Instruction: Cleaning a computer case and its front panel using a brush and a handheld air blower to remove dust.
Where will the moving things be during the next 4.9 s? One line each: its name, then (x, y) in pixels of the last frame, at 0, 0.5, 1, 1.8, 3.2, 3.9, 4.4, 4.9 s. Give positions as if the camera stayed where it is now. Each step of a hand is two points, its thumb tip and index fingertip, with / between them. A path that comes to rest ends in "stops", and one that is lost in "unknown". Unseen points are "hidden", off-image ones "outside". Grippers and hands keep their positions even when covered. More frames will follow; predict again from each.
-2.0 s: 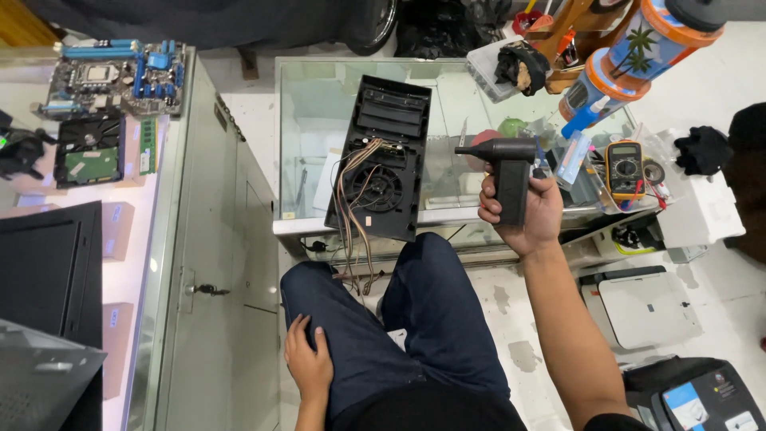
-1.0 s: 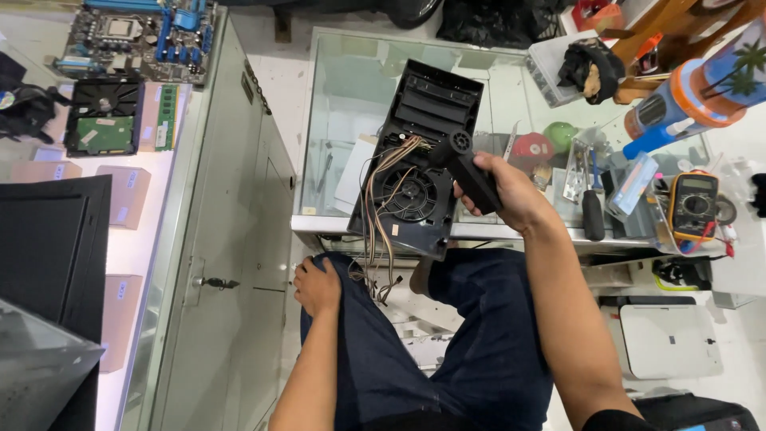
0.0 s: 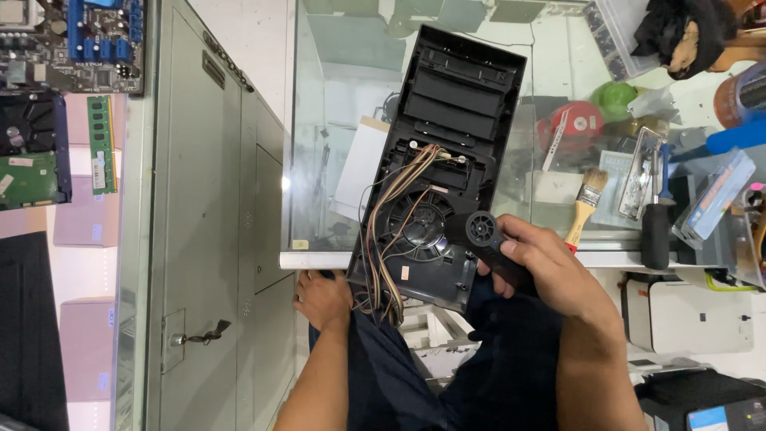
black handheld air blower: (491, 243) (481, 244) (479, 234) (485, 235) (471, 222) (446, 206) (470, 194) (522, 227)
right hand: (498, 246)/(477, 255) (491, 245)/(474, 254) (489, 235)/(473, 243) (492, 235)/(466, 236) (483, 223)/(464, 220) (463, 201)/(451, 191) (488, 189)/(461, 185) (534, 220)/(512, 236)

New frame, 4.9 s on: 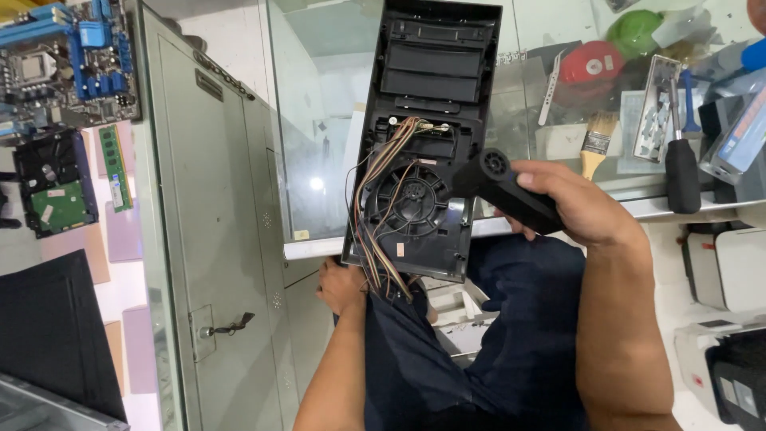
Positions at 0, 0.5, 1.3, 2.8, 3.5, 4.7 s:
black handheld air blower: (505, 188) (520, 172) (454, 236) (421, 183) (482, 148) (543, 126)
left hand: (347, 252)/(337, 262) (346, 259)/(338, 264) (349, 257)/(337, 263) (344, 251)/(338, 257) (350, 250)/(336, 257) (390, 268)/(400, 261)
right hand: (516, 179)/(498, 199) (535, 162)/(510, 179) (469, 228)/(441, 226) (436, 173)/(419, 169) (497, 139)/(480, 138) (569, 129)/(541, 122)

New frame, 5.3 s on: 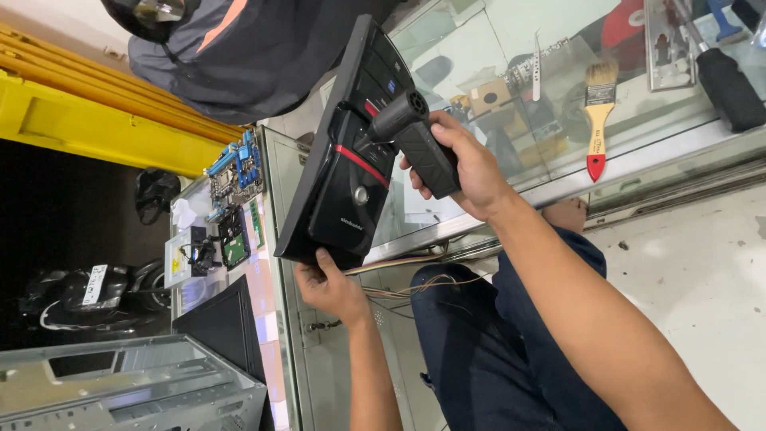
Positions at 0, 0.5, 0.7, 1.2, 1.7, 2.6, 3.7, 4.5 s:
black handheld air blower: (414, 140) (412, 139) (410, 141) (421, 131) (410, 139) (420, 140) (422, 142) (442, 125)
black computer case front panel with wires: (347, 150) (346, 151) (347, 152) (349, 156) (356, 156) (396, 159) (433, 174) (439, 170)
left hand: (318, 252)/(310, 248) (314, 254)/(308, 251) (314, 256)/(309, 253) (319, 257)/(316, 255) (327, 261)/(320, 257) (366, 263)/(355, 258) (422, 286)/(403, 270) (424, 273)/(412, 269)
right hand: (434, 129)/(410, 135) (431, 132)/(407, 134) (425, 135)/(403, 138) (435, 131)/(415, 122) (427, 145)/(409, 129) (436, 144)/(422, 123) (442, 156)/(418, 135) (464, 125)/(432, 131)

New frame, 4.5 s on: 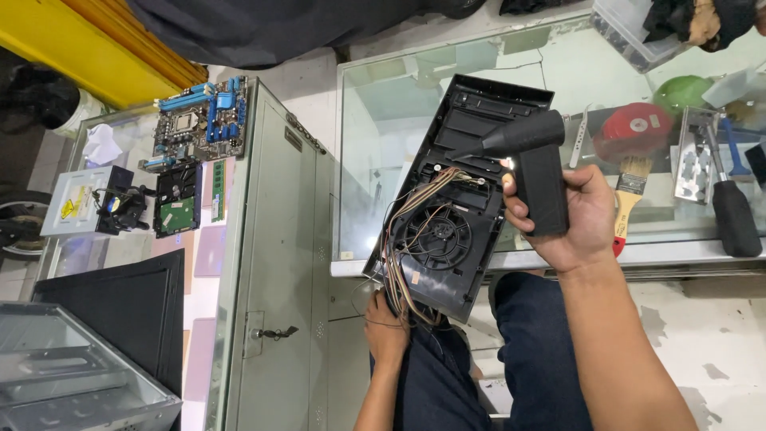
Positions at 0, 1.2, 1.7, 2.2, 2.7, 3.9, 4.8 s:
black handheld air blower: (536, 165) (515, 182) (511, 185) (506, 184) (501, 188) (498, 188) (519, 178)
right hand: (564, 175)/(520, 167) (541, 189)/(510, 177) (532, 193)/(503, 182) (523, 181)/(501, 181) (516, 179)/(497, 184) (518, 176)/(490, 180) (535, 172)/(491, 186)

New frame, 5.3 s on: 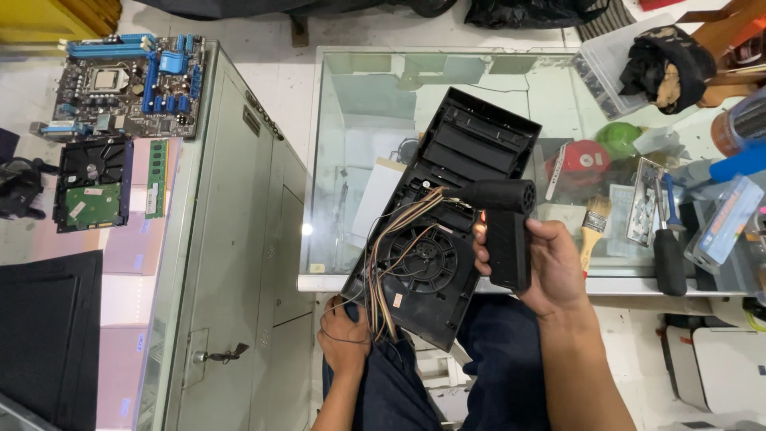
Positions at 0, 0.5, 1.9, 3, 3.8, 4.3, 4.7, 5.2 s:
black handheld air blower: (504, 225) (513, 213) (552, 218) (575, 180) (579, 186) (581, 186) (612, 183) (607, 137)
right hand: (530, 222)/(482, 219) (537, 230)/(482, 202) (589, 201)/(524, 220) (604, 192)/(541, 177) (606, 197)/(547, 183) (609, 185)/(545, 181) (618, 180)/(615, 173) (590, 144)/(624, 145)

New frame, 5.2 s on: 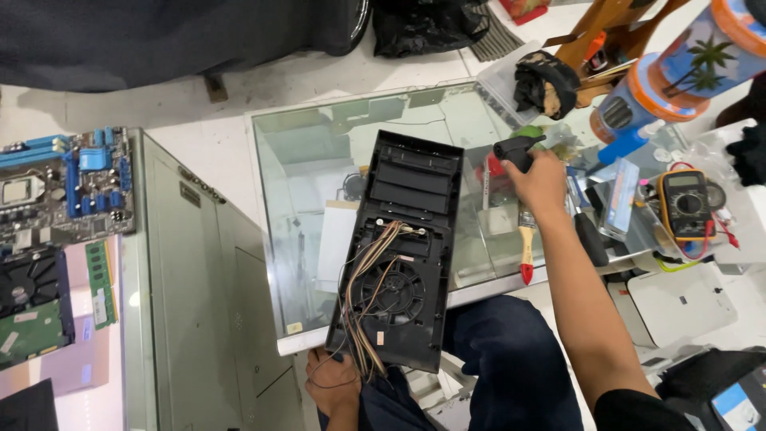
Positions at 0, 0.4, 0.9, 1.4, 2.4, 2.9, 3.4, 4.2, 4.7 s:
black computer case front panel with wires: (400, 248) (400, 248) (400, 248) (400, 248) (400, 248) (406, 249) (408, 244) (418, 228) (420, 231)
paintbrush with red-tipped wooden handle: (527, 242) (527, 242) (507, 251) (421, 212) (485, 251) (502, 268) (468, 349) (417, 382) (441, 365)
left hand: (341, 353)/(321, 348) (341, 366)/(329, 357) (343, 377)/(326, 359) (339, 365)/(332, 361) (327, 403)/(306, 391) (390, 376)/(350, 368) (446, 371)/(376, 364) (447, 359)/(373, 355) (407, 367)/(349, 353)
right hand: (504, 161)/(530, 156) (526, 173)/(531, 166) (527, 277)/(520, 265) (455, 205)/(466, 200) (461, 217)/(474, 222) (491, 207)/(493, 218) (463, 267)/(472, 275) (402, 321)/(397, 320) (401, 310)/(398, 315)

